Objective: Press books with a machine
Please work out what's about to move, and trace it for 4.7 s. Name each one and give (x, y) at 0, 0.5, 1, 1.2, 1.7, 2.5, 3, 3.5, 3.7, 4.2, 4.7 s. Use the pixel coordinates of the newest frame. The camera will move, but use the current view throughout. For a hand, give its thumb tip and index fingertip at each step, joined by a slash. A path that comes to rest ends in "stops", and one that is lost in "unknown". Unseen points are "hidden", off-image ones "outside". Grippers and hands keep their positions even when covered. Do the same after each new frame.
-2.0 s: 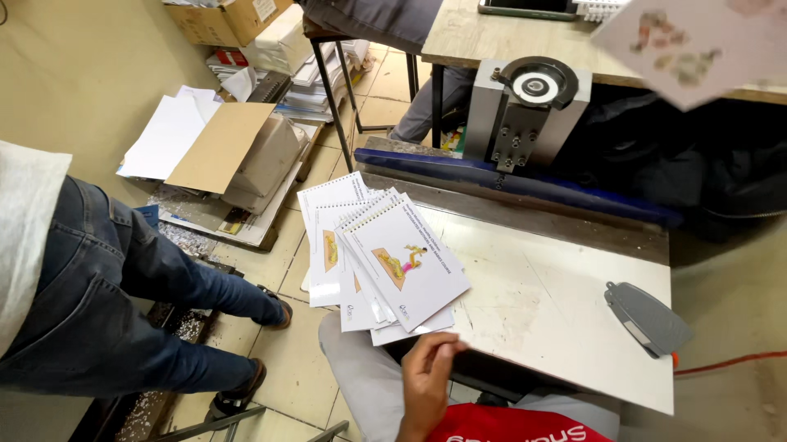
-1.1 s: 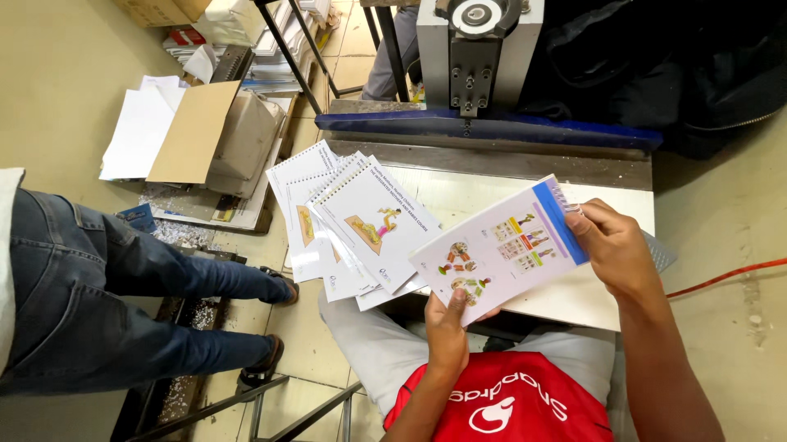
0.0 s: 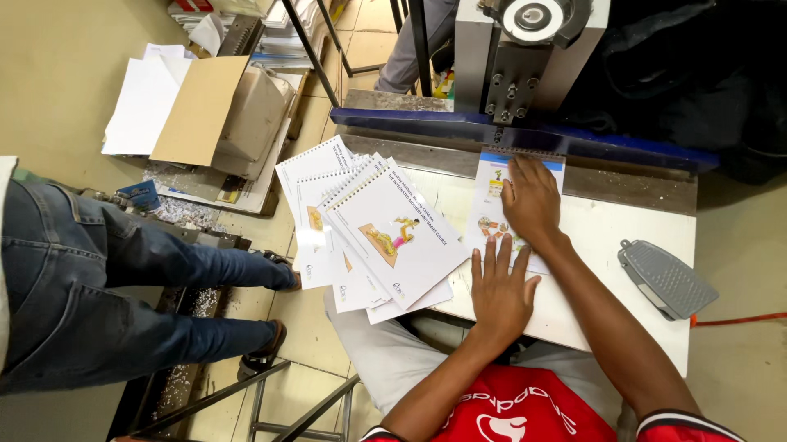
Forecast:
spiral-bound illustrated booklet: (514, 211) (517, 212) (518, 210) (519, 209) (518, 210) (512, 208) (508, 209) (524, 217) (524, 217) (522, 213) (546, 239)
left hand: (539, 278)/(526, 250) (538, 269)/(532, 241) (536, 269)/(532, 239) (535, 269)/(532, 238) (536, 267)/(532, 237) (580, 192)/(558, 159) (575, 200)/(551, 164) (576, 296)/(569, 253) (528, 274)/(514, 238) (530, 215)/(497, 196) (533, 241)/(517, 227)
right hand: (507, 180)/(513, 163) (523, 181)/(514, 167) (715, 297)/(705, 293) (702, 299)/(678, 297) (708, 296)/(682, 299) (697, 294)/(670, 294) (698, 298)/(670, 300) (689, 292)/(669, 293) (705, 299)/(714, 299) (541, 264)/(563, 242) (561, 288)/(577, 268)

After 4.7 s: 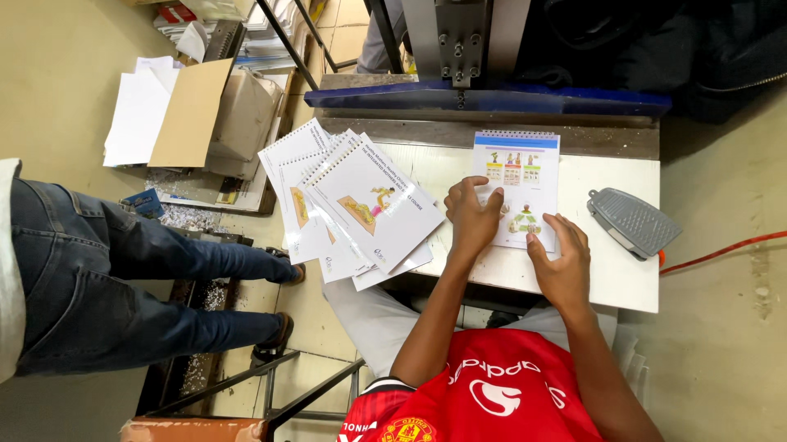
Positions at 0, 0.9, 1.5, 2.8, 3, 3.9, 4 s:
spiral-bound illustrated booklet: (514, 190) (528, 237) (525, 267) (380, 208) stops
left hand: (500, 193)/(486, 182) (509, 160)/(504, 175) (464, 279)/(483, 274) (419, 258)/(433, 253) (423, 260)/(438, 255) (421, 267)/(434, 262) (423, 269)/(435, 262)
right hand: (531, 236)/(546, 217) (563, 228)/(589, 201) (565, 241)/(563, 251) outside outside outside outside

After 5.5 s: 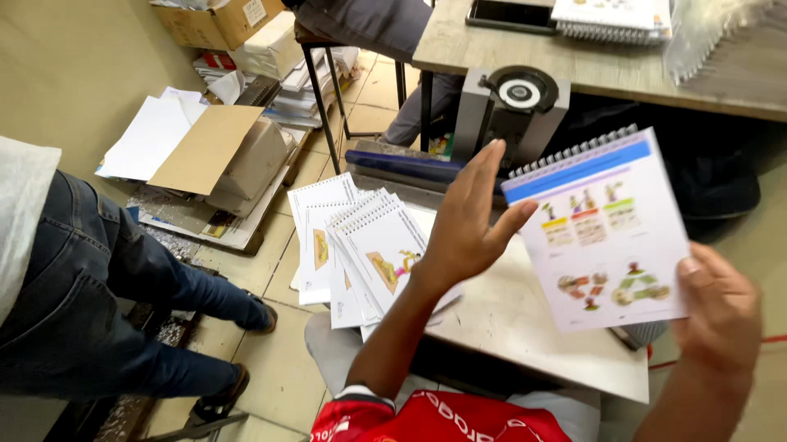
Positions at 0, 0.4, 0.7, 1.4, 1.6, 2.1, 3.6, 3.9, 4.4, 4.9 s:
spiral-bound illustrated booklet: (599, 231) (523, 307) (511, 269) (502, 250) (501, 250) (499, 251) (498, 247) (500, 246) (497, 247) (504, 247)
left hand: (526, 210)/(505, 154) (504, 256)/(512, 244) (503, 237)/(500, 217) (508, 307)/(508, 277) (527, 312)/(510, 282) (525, 305)/(512, 272) (521, 301)/(509, 266) (524, 303)/(511, 267) (552, 238)/(530, 210) (557, 277)/(540, 250)
right hand: (692, 255)/(678, 237) (565, 335)/(565, 313) (548, 300)/(557, 283) (484, 227)/(490, 210) (483, 224)/(490, 208) (489, 224)/(488, 209) (665, 332)/(653, 342) (663, 331)/(646, 336) (659, 333)/(644, 332) (656, 338)/(651, 338)

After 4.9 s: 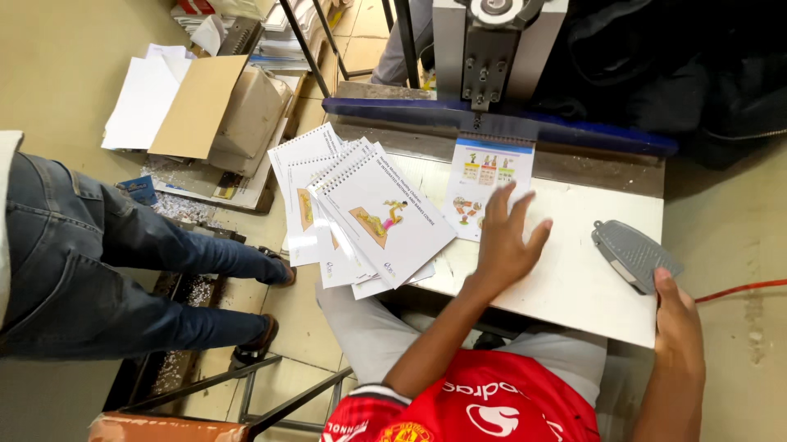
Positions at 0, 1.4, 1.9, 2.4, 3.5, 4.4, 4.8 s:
spiral-bound illustrated booklet: (487, 187) (553, 246) (555, 230) (558, 206) (545, 237) (473, 278) (390, 219)
left hand: (545, 215)/(528, 186) (503, 210)/(509, 186) (548, 189)/(508, 149) (555, 162)/(525, 121) (519, 168)/(509, 167) (437, 302)/(450, 296) (354, 252)/(327, 244)
right hand: (664, 270)/(661, 269) (607, 253)/(632, 221) (591, 205)/(662, 165) (600, 148)/(654, 114) (589, 313)/(596, 295) (514, 266)/(522, 240) (404, 216)/(427, 184)

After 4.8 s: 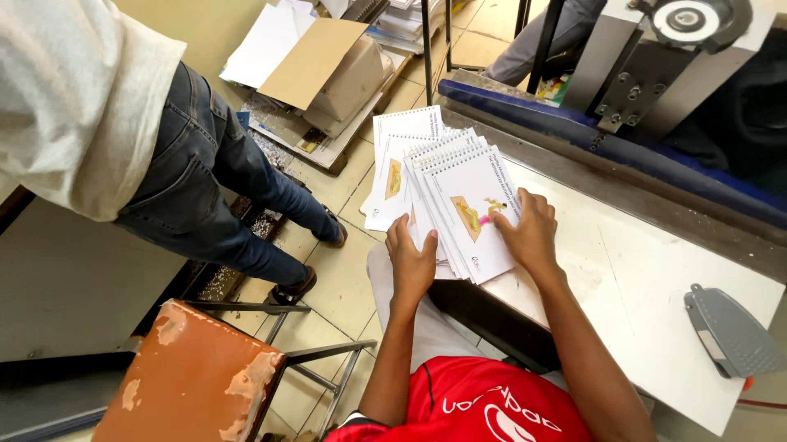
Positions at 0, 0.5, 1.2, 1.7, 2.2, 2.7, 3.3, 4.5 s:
stack of spiral-bound booklets: (453, 203) (459, 210) (599, 211) (608, 218) (606, 230) (568, 219) (419, 165) (603, 212)
left hand: (435, 232)/(409, 216) (433, 180)/(412, 186) (550, 237)/(542, 189) (590, 274)/(541, 169) (583, 275)/(544, 199) (539, 232)/(512, 205) (408, 134)/(396, 145) (565, 276)/(543, 162)
right hand: (491, 214)/(522, 191) (475, 200)/(497, 190) (593, 223)/(625, 228) (636, 265)/(653, 218) (597, 263)/(612, 243) (550, 254)/(577, 259) (424, 170)/(462, 166) (582, 271)/(594, 250)

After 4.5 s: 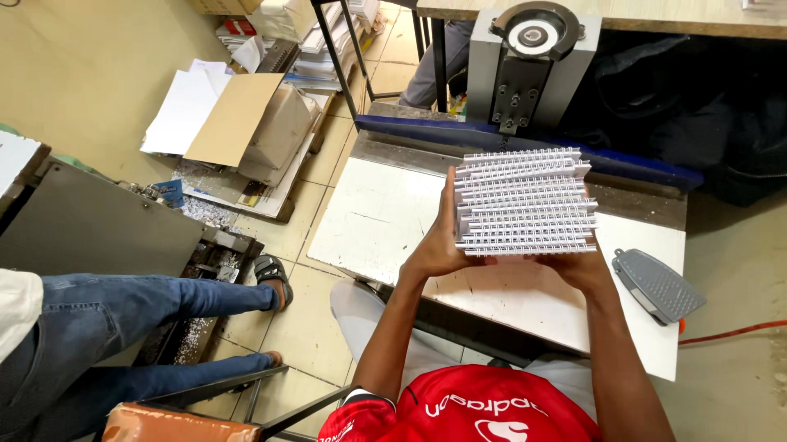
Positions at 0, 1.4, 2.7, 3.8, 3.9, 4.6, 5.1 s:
stack of spiral-bound booklets: (524, 204) (524, 209) (523, 188) (511, 210) (483, 230) (368, 181) (362, 204)
left hand: (502, 270)/(457, 172) (459, 254)/(451, 156) (485, 189)/(453, 138) (484, 244)/(460, 187) (469, 223)/(440, 186) (362, 152)/(359, 152) (354, 172)/(351, 170)
right hand: (523, 259)/(529, 238) (535, 258)/(534, 232) (523, 255)/(534, 247) (488, 243)/(514, 261) (473, 230)/(495, 237) (370, 169)/(392, 181) (367, 192)/(393, 200)

